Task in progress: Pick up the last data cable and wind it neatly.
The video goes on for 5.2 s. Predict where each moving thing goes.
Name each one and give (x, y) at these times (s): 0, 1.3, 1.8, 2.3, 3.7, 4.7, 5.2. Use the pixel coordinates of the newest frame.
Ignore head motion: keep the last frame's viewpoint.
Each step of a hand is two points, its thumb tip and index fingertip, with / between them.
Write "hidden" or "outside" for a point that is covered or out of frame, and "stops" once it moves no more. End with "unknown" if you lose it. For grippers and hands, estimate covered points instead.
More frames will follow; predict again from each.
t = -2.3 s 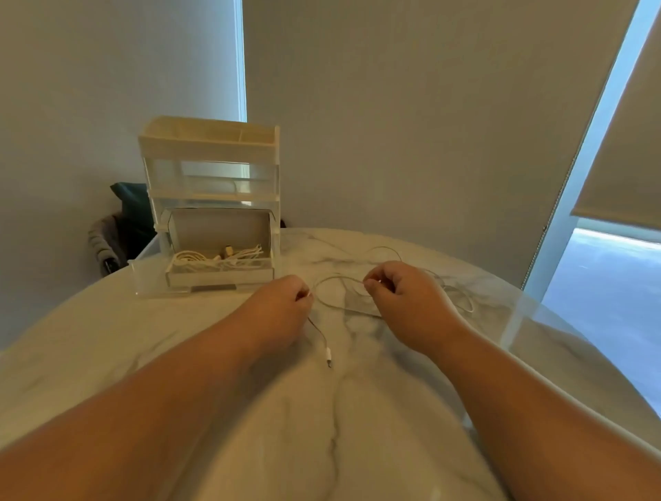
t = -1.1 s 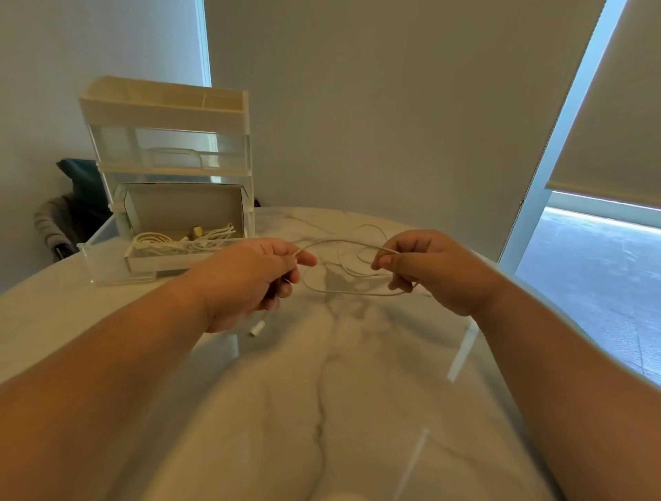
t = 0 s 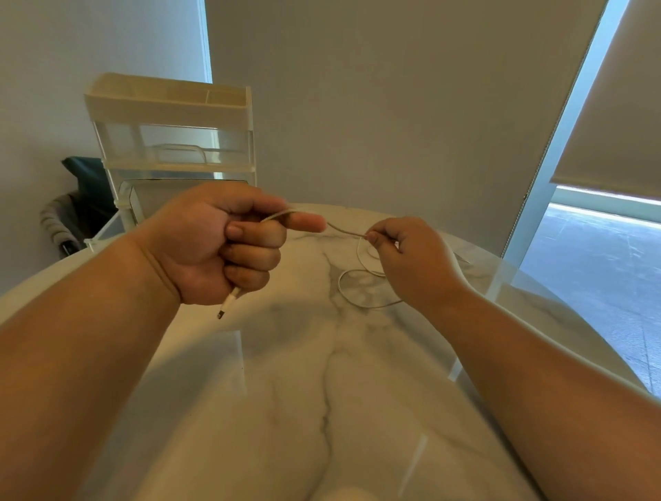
white data cable: (351, 236) (355, 277) (356, 266) (386, 254) (368, 254) (356, 277) (340, 299)
left hand: (282, 203)/(318, 223) (240, 169)/(253, 179) (240, 170)/(252, 180) (194, 162)/(202, 167) (245, 176)/(263, 186) (253, 230)/(261, 245) (288, 236)/(305, 235)
right hand: (375, 232)/(372, 252) (378, 238)/(359, 220) (370, 259)/(372, 272) (427, 227)/(436, 234) (445, 187)/(446, 178) (393, 253)/(385, 253) (393, 233)/(390, 240)

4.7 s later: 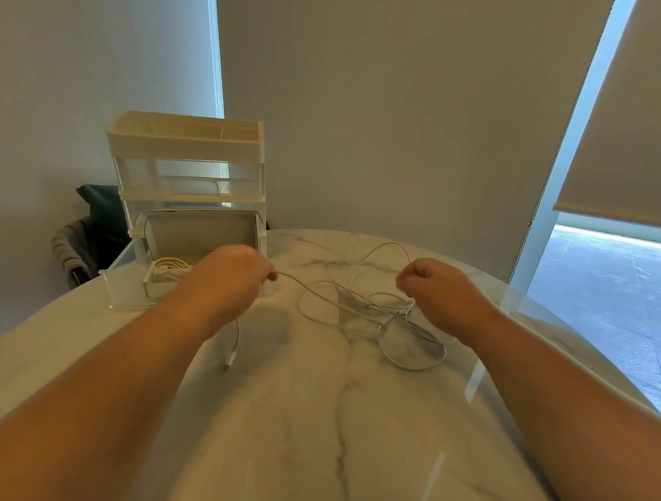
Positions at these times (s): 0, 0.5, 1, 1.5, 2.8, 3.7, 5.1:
white data cable: (367, 308) (352, 331) (333, 323) (322, 273) (304, 335) (279, 279) (298, 270)
left hand: (265, 263)/(273, 277) (301, 269)/(318, 269) (340, 242)/(343, 259) (236, 186)/(259, 201) (326, 301)/(343, 306) (269, 239)/(293, 224) (274, 255)/(310, 227)
right hand: (403, 284)/(395, 283) (403, 264)/(400, 271) (361, 244)/(354, 264) (389, 249)/(393, 274) (413, 235)/(409, 223) (385, 353)/(396, 344) (334, 272)/(323, 306)

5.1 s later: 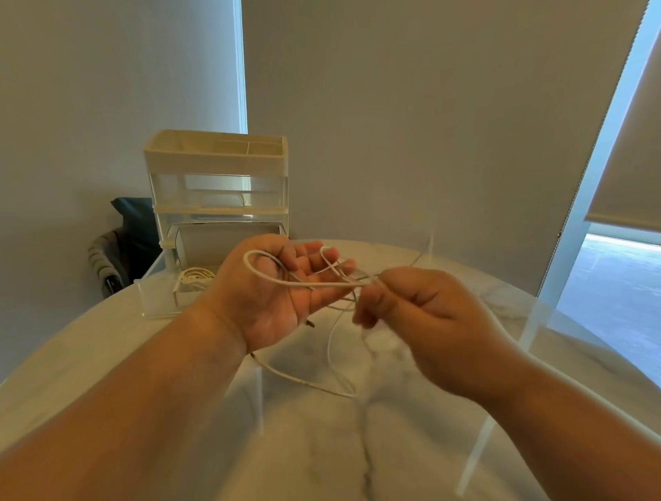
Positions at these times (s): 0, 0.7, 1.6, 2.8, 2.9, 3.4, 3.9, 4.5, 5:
white data cable: (325, 283) (337, 270) (344, 299) (393, 303) (391, 305) (354, 300) (351, 303) (363, 320) (340, 324)
left hand: (302, 268)/(335, 240) (287, 259)/(288, 248) (339, 266)/(324, 241) (398, 318)/(382, 297) (394, 316)/(374, 314) (301, 230)/(297, 241) (300, 246)/(315, 258) (296, 225)/(317, 215) (333, 224)/(351, 211)
right hand: (363, 287)/(351, 320) (541, 181)/(520, 148) (375, 282)/(413, 226) (469, 207)/(453, 181) (467, 209)/(451, 182) (466, 228)/(440, 228) (496, 231)/(474, 229) (413, 264)/(468, 205) (355, 299)/(340, 308)

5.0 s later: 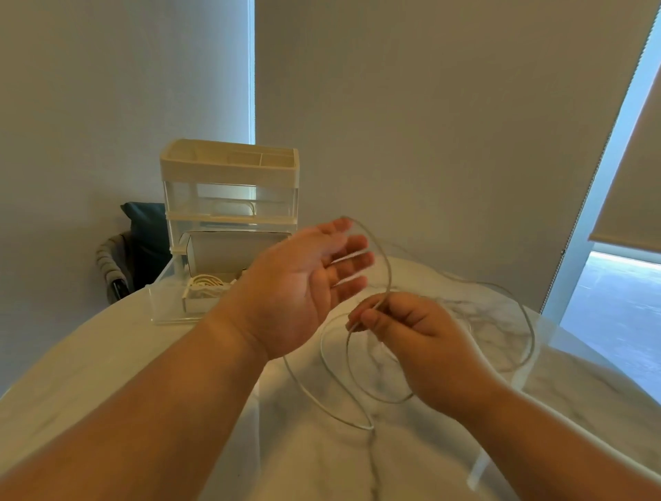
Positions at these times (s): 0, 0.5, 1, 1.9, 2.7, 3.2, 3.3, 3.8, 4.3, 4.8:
white data cable: (351, 336) (381, 327) (352, 321) (386, 333) (383, 341) (387, 342) (388, 341) (361, 311) (320, 329) (331, 301)
left hand: (348, 238)/(364, 225) (379, 281)/(394, 304) (329, 230)/(341, 260) (359, 258)/(384, 275) (399, 295)/(431, 293) (415, 323)/(453, 308) (406, 316)/(453, 297) (347, 253)/(366, 231) (297, 218)/(312, 192) (314, 256)/(350, 242)
right hand: (365, 311)/(351, 319) (412, 265)/(384, 267) (400, 278)/(378, 271) (418, 264)/(401, 256) (404, 281)/(389, 274) (405, 280)/(394, 278) (397, 300)/(392, 309) (364, 325)/(343, 334) (333, 361)/(301, 323) (364, 313)/(351, 316)

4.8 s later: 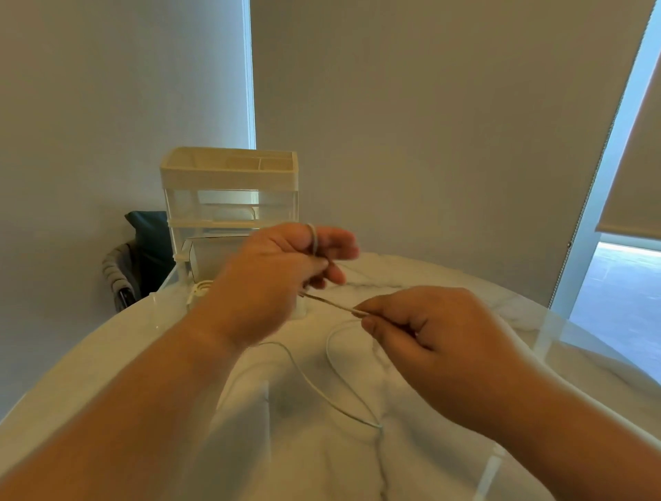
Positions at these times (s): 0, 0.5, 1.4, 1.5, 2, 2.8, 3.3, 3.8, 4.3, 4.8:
white data cable: (333, 304) (397, 339) (390, 341) (389, 334) (378, 324) (334, 283) (327, 292) (385, 343) (389, 345) (385, 352)
left hand: (314, 259)/(350, 243) (386, 282)/(400, 317) (411, 307)/(454, 316) (408, 306)/(456, 313) (402, 289)/(428, 322) (312, 224)/(343, 210) (315, 247)/(333, 227) (386, 304)/(396, 326) (409, 305)/(437, 343) (411, 303)/(432, 330)
right hand: (366, 314)/(353, 318) (402, 284)/(394, 294) (413, 276)/(398, 278) (411, 277)/(394, 280) (396, 288)/(376, 308) (363, 346)/(350, 368) (361, 335)/(342, 337) (381, 314)/(369, 315) (409, 294)/(398, 292) (408, 290)/(396, 304)

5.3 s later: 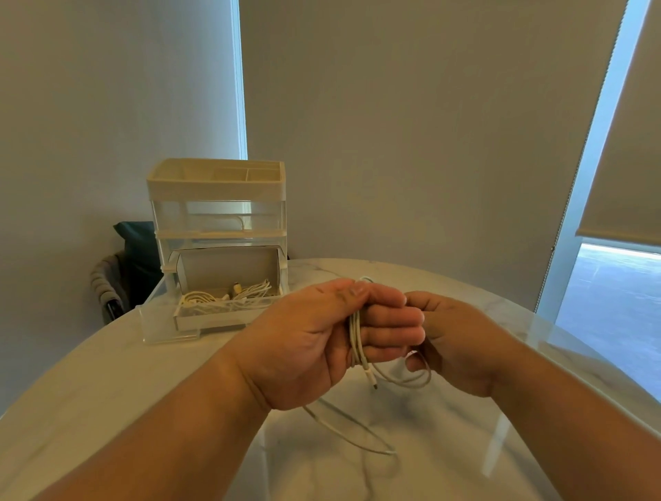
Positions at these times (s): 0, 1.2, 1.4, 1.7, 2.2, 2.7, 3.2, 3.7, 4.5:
white data cable: (358, 346) (319, 322) (333, 360) (326, 366) (338, 341) (361, 349) (379, 311) (348, 301) (326, 292)
left hand: (367, 286)/(410, 309) (307, 251)/(330, 238) (349, 282)/(371, 276) (314, 282)/(334, 279) (335, 299)/(335, 314) (328, 320)/(332, 344) (361, 324)/(364, 370) (321, 248)/(316, 273) (292, 233)/(291, 252)
right hand: (391, 320)/(374, 319) (347, 329)/(316, 348) (330, 371)/(338, 380) (359, 365)/(346, 371) (403, 288)/(364, 282) (409, 279)/(401, 279) (417, 277)/(409, 274) (372, 308)/(360, 330) (357, 324)/(339, 331)

